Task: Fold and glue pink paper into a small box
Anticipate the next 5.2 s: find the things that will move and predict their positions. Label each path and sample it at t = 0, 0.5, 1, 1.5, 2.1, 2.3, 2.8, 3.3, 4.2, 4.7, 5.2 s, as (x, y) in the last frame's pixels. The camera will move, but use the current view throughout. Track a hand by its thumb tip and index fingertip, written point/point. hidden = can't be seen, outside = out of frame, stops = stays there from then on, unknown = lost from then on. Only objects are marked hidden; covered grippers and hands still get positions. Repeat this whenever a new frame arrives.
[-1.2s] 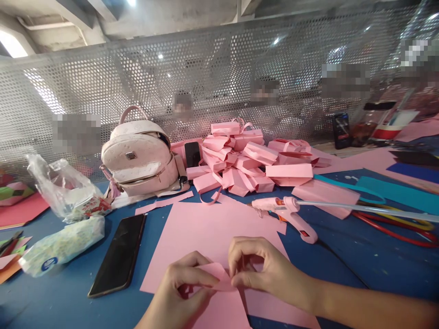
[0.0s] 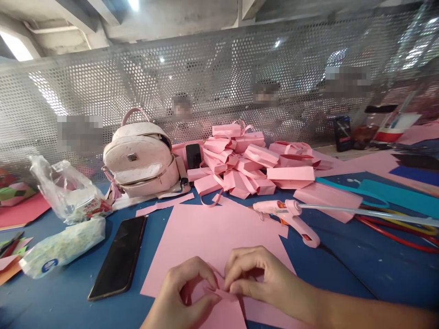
folded pink paper box: (222, 312) (227, 320) (227, 326) (228, 328) (223, 317) (221, 316) (222, 315) (225, 320) (225, 328) (227, 324) (225, 319)
left hand: (217, 294)/(217, 291) (219, 303)/(223, 314) (224, 307)/(222, 307) (232, 316)/(225, 318) (225, 297)/(218, 301) (215, 284)/(211, 290) (213, 284)/(219, 273) (215, 286)/(221, 280) (216, 275)/(216, 292) (218, 275)/(219, 292) (217, 269)/(214, 286)
right hand: (224, 294)/(225, 294) (219, 299)/(228, 293) (229, 298)/(237, 301) (229, 300)/(240, 309) (232, 294)/(245, 300) (227, 293)/(236, 294) (223, 283)/(229, 286) (219, 285)/(230, 290) (229, 290)/(237, 298) (225, 285)/(236, 294) (227, 280)/(237, 288)

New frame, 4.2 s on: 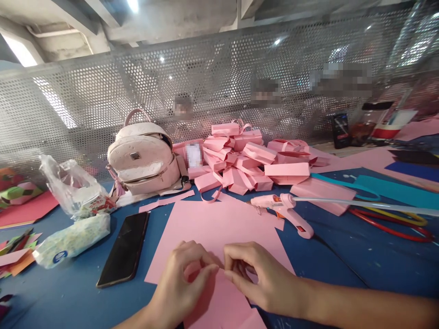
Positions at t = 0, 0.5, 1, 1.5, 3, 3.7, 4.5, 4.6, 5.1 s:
folded pink paper box: (223, 308) (224, 304) (223, 300) (224, 304) (228, 296) (231, 298) (227, 298) (226, 299) (226, 302)
left hand: (215, 262)/(215, 278) (217, 262)/(218, 277) (216, 256)/(213, 272) (218, 259)/(221, 270) (217, 254)/(208, 259) (222, 262)/(214, 241) (222, 263)/(216, 284) (222, 263)/(215, 284) (225, 270)/(213, 286)
right hand: (226, 276)/(234, 282) (223, 270)/(233, 278) (225, 267)/(234, 273) (227, 268)/(232, 274) (226, 266)/(217, 268) (227, 265)/(214, 264) (225, 252)/(224, 260) (226, 254)/(224, 261) (229, 257)/(217, 272)

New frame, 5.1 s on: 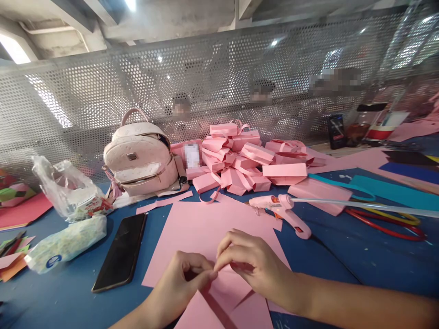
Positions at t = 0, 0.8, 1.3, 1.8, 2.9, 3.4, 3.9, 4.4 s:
folded pink paper box: (225, 305) (219, 303) (219, 297) (216, 302) (229, 309) (232, 308) (228, 306) (223, 297)
left hand: (223, 272)/(211, 289) (214, 258)/(208, 280) (213, 257)/(212, 255) (214, 264)/(212, 267) (225, 271)/(214, 282) (223, 275)/(213, 286) (222, 274)/(211, 285) (220, 268)/(213, 272)
right hand: (227, 258)/(215, 275) (223, 265)/(215, 267) (223, 260)/(222, 266) (219, 266)/(222, 264) (222, 270)/(229, 274) (220, 272)/(234, 275) (220, 270)/(236, 272) (217, 249)/(234, 257)

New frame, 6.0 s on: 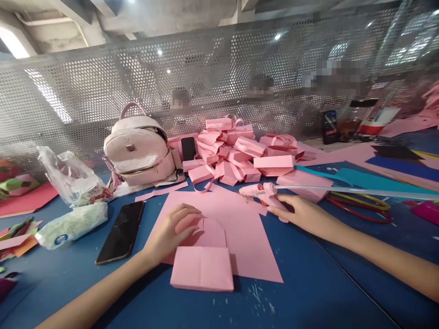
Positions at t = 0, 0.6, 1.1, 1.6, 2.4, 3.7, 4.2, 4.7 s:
pink hot glue gun: (266, 195) (253, 195) (240, 197) (238, 205) (239, 205) hidden (243, 203) (243, 201)
left hand: (198, 223)/(204, 216) (213, 230)/(216, 221) (211, 224)/(210, 230) (212, 221)/(209, 232) stops
right hand: (265, 206)/(265, 206) (257, 195)/(259, 207) (244, 197)/(239, 205) (243, 208)/(241, 212) (247, 210)/(244, 214) unknown

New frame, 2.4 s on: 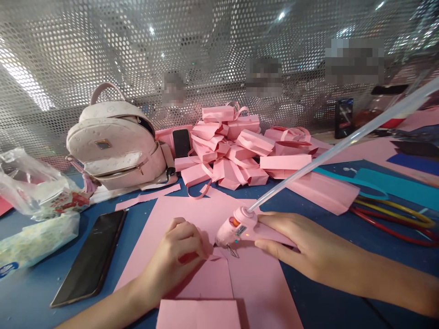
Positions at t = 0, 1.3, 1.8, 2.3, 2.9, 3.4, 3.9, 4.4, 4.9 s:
folded pink paper box: (200, 294) (200, 295) (199, 294) (200, 295) (200, 295) (200, 295) (200, 292) (201, 287) (198, 283)
pink hot glue gun: (246, 227) hidden (251, 224) (250, 219) (248, 219) (249, 218) (252, 219) (256, 213) (253, 200)
left hand: (208, 247)/(202, 262) (209, 246)/(205, 263) (209, 246)/(204, 261) (207, 246)/(204, 262) (207, 246)/(205, 262) (207, 246)/(203, 261) (204, 242)/(203, 257) (200, 240)/(200, 253) (201, 237)/(200, 223)

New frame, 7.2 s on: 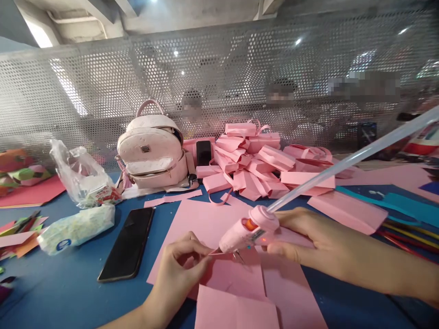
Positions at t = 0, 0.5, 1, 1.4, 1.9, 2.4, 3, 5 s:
pink hot glue gun: (257, 229) (251, 232) (251, 230) (255, 226) (259, 219) (264, 217) (266, 214) (288, 207)
left hand: (214, 253)/(216, 258) (215, 256)/(209, 264) (216, 254)/(209, 264) (216, 254)/(208, 262) (216, 251)/(207, 261) (216, 250)/(207, 261) (216, 251)/(205, 260) (212, 253)/(203, 256)
right hand: (264, 244)/(244, 220) (259, 248)/(237, 230) (258, 247)/(236, 227) (265, 245)/(245, 220) (270, 240)/(251, 216) (271, 236)/(248, 215) (275, 229)/(256, 213) (290, 220)/(291, 220)

